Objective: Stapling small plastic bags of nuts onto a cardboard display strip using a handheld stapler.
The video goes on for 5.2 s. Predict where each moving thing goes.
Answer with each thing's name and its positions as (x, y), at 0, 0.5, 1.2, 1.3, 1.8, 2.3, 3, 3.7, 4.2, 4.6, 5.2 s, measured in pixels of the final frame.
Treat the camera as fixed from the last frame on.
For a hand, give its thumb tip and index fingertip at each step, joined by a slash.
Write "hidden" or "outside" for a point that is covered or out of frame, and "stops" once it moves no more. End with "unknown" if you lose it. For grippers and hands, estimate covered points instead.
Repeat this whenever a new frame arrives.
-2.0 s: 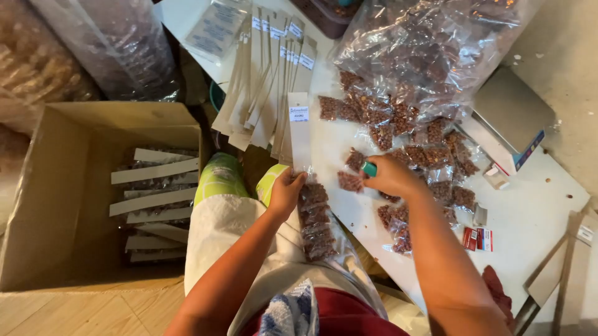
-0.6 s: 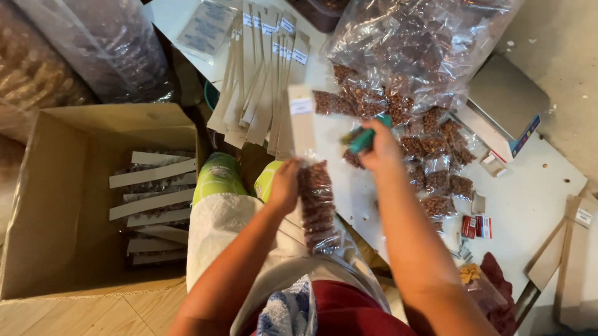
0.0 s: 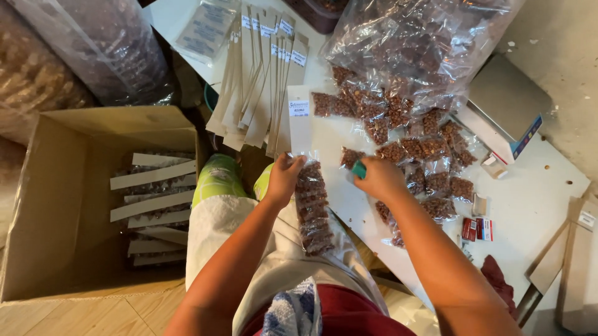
teal handheld stapler: (359, 169) (371, 151) (343, 137) (340, 137) (361, 146) (352, 137) (339, 128) (373, 135) (347, 122) (336, 115) (413, 132)
labelled cardboard display strip: (306, 170) (309, 171) (326, 168) (324, 167) (308, 172) (322, 170) (323, 172) (308, 174) (318, 169) (318, 168) (209, 137)
small bag of nuts: (350, 159) (338, 167) (326, 174) (326, 174) (311, 170) hidden hidden hidden hidden hidden hidden
small bag of nuts: (377, 131) (377, 131) (376, 132) (376, 132) (375, 132) (321, 163) (324, 165) (308, 163) hidden hidden hidden
small bag of nuts: hidden hidden hidden hidden hidden hidden (379, 153) (340, 152) (317, 149) (317, 154) hidden
left hand: (304, 158)/(300, 157) (313, 156)/(307, 154) (316, 161)/(318, 145) (320, 161)/(322, 140) (304, 148)/(303, 148) (307, 134)/(313, 139) (318, 151)/(322, 134) (304, 137)/(301, 129) (307, 132)/(309, 125) (315, 145)/(318, 131) (138, 161)/(134, 157)
right hand: (358, 179)/(363, 170) (357, 165)/(357, 157) (358, 102)/(349, 106) (359, 112)/(351, 113) (356, 154)/(366, 145) (333, 146)/(336, 145) (362, 104)/(349, 108) (360, 150)/(359, 142) (321, 128)/(331, 128) (357, 85)/(346, 98) (420, 108)/(409, 109)

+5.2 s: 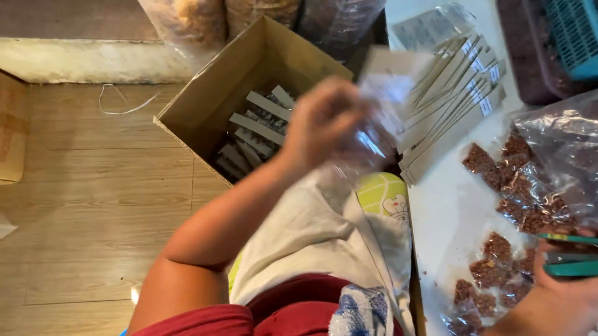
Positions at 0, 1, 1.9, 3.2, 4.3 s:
teal handheld stapler: (570, 256) (503, 180) (430, 211) (490, 240) (532, 238)
labelled cardboard display strip: (374, 121) (295, 115) stops
labelled cardboard display strip: hidden (438, 107) (408, 109) (517, 169) (470, 163)
small bag of nuts: hidden hidden (465, 224) (435, 242) (424, 219)
left hand: (369, 109)/(369, 104) (414, 164)/(409, 147) (398, 157)/(390, 151) (450, 220)/(453, 214) (445, 201)/(440, 198)
right hand: outside/(585, 234) (495, 189)/(510, 168) (417, 212)/(441, 213) (456, 230)/(464, 237) (506, 238)/(521, 242)

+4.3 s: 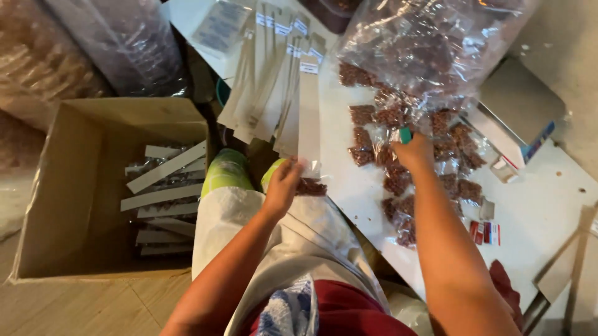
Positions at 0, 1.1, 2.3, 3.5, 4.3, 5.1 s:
teal handheld stapler: (405, 135) (351, 140) (408, 176) (375, 146) (387, 124) (356, 149)
labelled cardboard display strip: (309, 119) (363, 89) (310, 107) (362, 88) (317, 142) (330, 121)
small bag of nuts: hidden (327, 172) (309, 193) hidden hidden hidden
small bag of nuts: hidden hidden (395, 184) (340, 175) (317, 195) hidden
small bag of nuts: (362, 138) (362, 138) (362, 138) (362, 138) (362, 138) (332, 181)
left hand: (313, 162)/(313, 160) (321, 161)/(325, 140) (303, 168)/(305, 164) (332, 158)/(335, 146) (308, 180)/(310, 179) (324, 162)/(328, 160)
right hand: (389, 148)/(402, 143) (368, 103)/(358, 108) (405, 183)/(413, 172) (348, 153)/(357, 154) (368, 130)/(378, 131) (334, 159)/(342, 154)

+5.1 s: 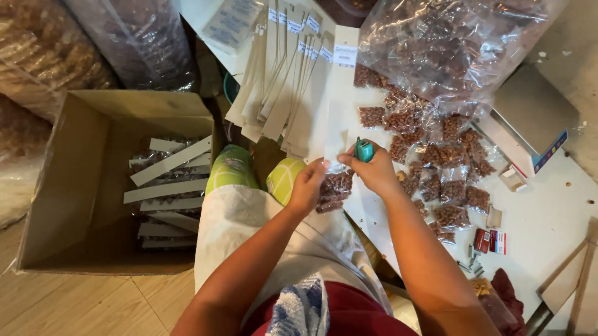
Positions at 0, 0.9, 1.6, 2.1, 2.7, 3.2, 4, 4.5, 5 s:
teal handheld stapler: (363, 151) (383, 133) (353, 138) (383, 145) (369, 161) (359, 169) (372, 152) (431, 148) (368, 158)
labelled cardboard display strip: (338, 121) (355, 92) (384, 106) (317, 149) (310, 149) (335, 138) (368, 134) (330, 160) (342, 154)
small bag of nuts: (337, 182) (340, 172) (338, 174) (322, 195) (318, 191) hidden hidden hidden hidden
small bag of nuts: (367, 159) (367, 159) (364, 161) (362, 161) (360, 164) (330, 179) (349, 186) (330, 193) hidden
small bag of nuts: hidden hidden (401, 147) (401, 147) (401, 147) (401, 147) (410, 153) (415, 156) (341, 183)
left hand: (331, 164)/(334, 161) (328, 159)/(329, 144) (333, 159)/(335, 135) (316, 173)/(316, 172) (315, 172)/(312, 170) (326, 163)/(328, 162) (344, 177)/(350, 152) (334, 176)/(326, 175) (333, 166)/(338, 163)
right hand: (341, 160)/(349, 155) (381, 109)/(386, 114) (387, 102)/(360, 119) (361, 155)/(382, 147) (361, 166)/(364, 159) (340, 171)/(348, 177) (386, 107)/(370, 115) (417, 158)/(425, 156) (343, 168)/(353, 159)

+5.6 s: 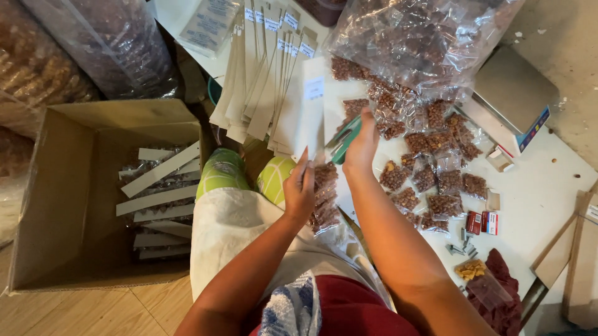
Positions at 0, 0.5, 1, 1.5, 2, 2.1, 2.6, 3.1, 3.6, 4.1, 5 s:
teal handheld stapler: (345, 139) (339, 151) (395, 168) (364, 154) (356, 140) (347, 141) (374, 120) (379, 130) (355, 129) (340, 129) (356, 122)
labelled cardboard display strip: (313, 142) (335, 149) (317, 164) (330, 158) (333, 155) (333, 157) (322, 165) (313, 163) (324, 162) (325, 164) (323, 158)
small bag of nuts: (325, 175) (332, 186) (323, 183) hidden hidden hidden hidden hidden hidden hidden hidden
small bag of nuts: (393, 175) (393, 175) (388, 173) (329, 173) (335, 173) (335, 175) (327, 168) (316, 165) hidden hidden hidden
small bag of nuts: (373, 127) (373, 127) (373, 127) (373, 127) hidden hidden hidden (367, 134) (325, 160) (330, 164) hidden
left hand: (309, 168)/(307, 151) (321, 174)/(321, 151) (310, 166)/(312, 166) (311, 152)/(323, 154) (327, 160)/(329, 142) (326, 159)/(328, 142) (319, 153)/(314, 149) (316, 156)/(310, 145) (313, 145)/(314, 137) (323, 155)/(325, 133) (312, 128)/(319, 133)
right hand: (366, 108)/(349, 118) (356, 118)/(341, 131) (385, 181)/(391, 169) (340, 159)/(349, 156) (371, 101)/(358, 115) (354, 94)/(350, 109) (366, 105)/(371, 105) (364, 140)/(363, 134) (332, 136)/(340, 135) (364, 96)/(351, 113) (336, 131)/(339, 123)

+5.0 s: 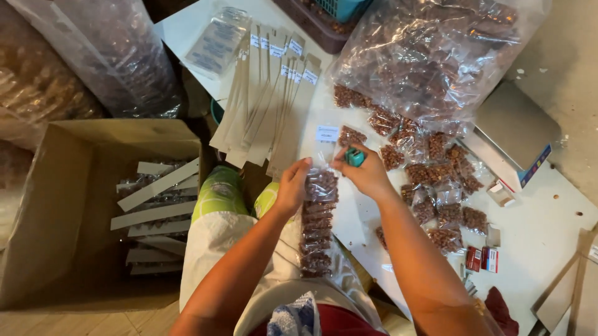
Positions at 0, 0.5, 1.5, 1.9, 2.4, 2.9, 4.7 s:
teal handheld stapler: (354, 158) (351, 157) (383, 145) (355, 167) (352, 146) (336, 142) hidden
labelled cardboard display strip: (320, 191) (319, 193) (317, 197) (305, 195) (316, 193) (313, 198) hidden
small bag of nuts: (321, 184) (325, 184) (321, 183) (308, 181) hidden hidden hidden
small bag of nuts: (351, 137) (351, 137) (351, 137) (350, 152) (317, 172) (321, 178) hidden
left hand: (310, 160)/(317, 165) (313, 170)/(314, 159) (311, 168)/(310, 160) (304, 159)/(302, 163) (300, 149)/(313, 151) (312, 167)/(316, 148) unknown
right hand: (334, 166)/(337, 157) (328, 162)/(338, 158) (375, 132)/(379, 128) (352, 172)/(359, 163) (331, 153)/(335, 153) (358, 102)/(342, 122) unknown

